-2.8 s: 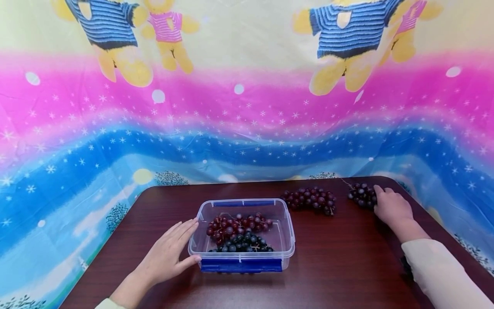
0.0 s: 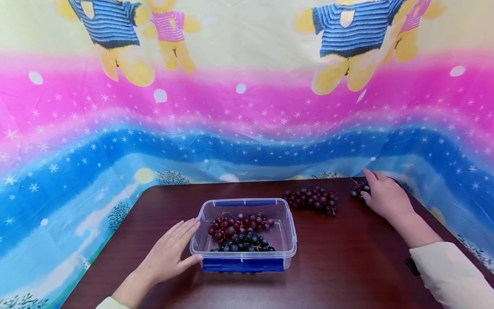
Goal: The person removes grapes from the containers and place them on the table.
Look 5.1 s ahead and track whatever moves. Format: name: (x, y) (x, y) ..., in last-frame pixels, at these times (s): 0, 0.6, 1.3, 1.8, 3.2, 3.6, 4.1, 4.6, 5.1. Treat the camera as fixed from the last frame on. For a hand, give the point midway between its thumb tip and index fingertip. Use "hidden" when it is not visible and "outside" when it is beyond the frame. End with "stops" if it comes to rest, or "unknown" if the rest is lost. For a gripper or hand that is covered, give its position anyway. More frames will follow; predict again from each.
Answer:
right hand: (367, 181) (340, 180) (301, 193) (270, 214) (244, 247) (242, 248) (237, 248) (234, 250) (233, 250)

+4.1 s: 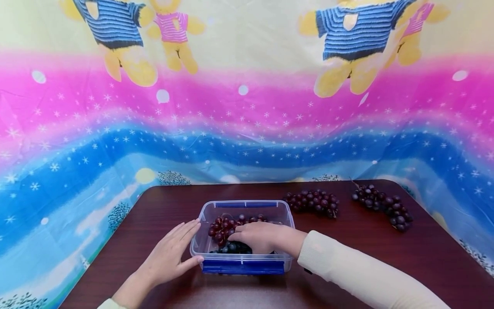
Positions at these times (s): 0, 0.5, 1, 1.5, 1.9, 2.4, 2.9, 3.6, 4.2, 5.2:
bunch of blue-black grapes: (242, 247) (242, 247) (242, 248) (242, 247) (243, 247) (243, 244) (245, 237) (247, 228) (247, 220) (253, 210)
right hand: (237, 250) (234, 252) (233, 252) (234, 251) (234, 250) (237, 247) (243, 234) (245, 219) (245, 208) (254, 196)

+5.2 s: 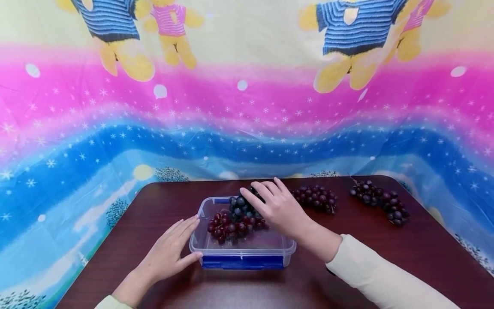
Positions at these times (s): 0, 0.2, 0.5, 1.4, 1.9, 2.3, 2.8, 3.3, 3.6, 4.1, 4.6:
bunch of blue-black grapes: (253, 207) (259, 203) (268, 199) (313, 192) (328, 199) (332, 207) (331, 216) (328, 222) (327, 225) (327, 228) (327, 230)
right hand: (254, 193) (260, 190) (271, 186) (319, 183) (337, 191) (341, 199) (337, 207) (334, 214) (332, 217) (332, 222) (332, 227)

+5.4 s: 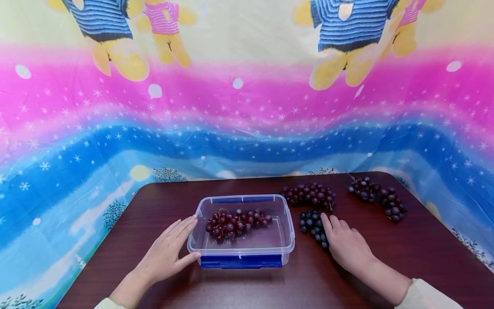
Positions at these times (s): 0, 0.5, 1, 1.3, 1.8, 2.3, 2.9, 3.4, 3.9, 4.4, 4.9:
right hand: (329, 228) (328, 231) (328, 230) (329, 230) (330, 230) (330, 229) (332, 229) (326, 224) (313, 213) (293, 206) (270, 207)

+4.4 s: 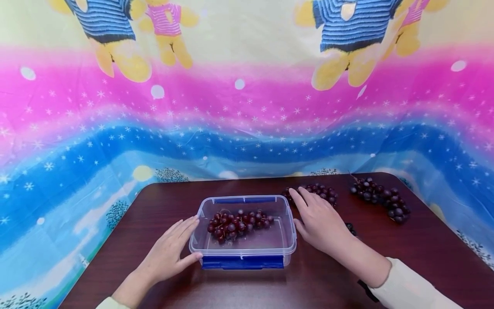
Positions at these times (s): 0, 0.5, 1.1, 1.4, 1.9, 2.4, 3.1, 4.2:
right hand: (295, 206) (272, 207) (248, 215) (242, 221) (238, 226) stops

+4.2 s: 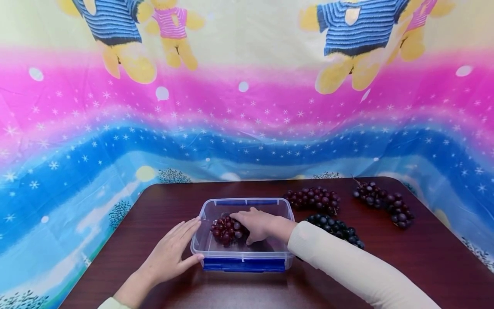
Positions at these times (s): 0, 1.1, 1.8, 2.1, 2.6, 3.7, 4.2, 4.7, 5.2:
bunch of red grapes: (239, 228) (240, 229) (241, 230) (241, 230) (240, 229) (238, 222) (239, 221) (241, 215) (244, 209)
right hand: (240, 231) (249, 232) (248, 231) (246, 230) (245, 228) (241, 215) (240, 213) (241, 205) (246, 195)

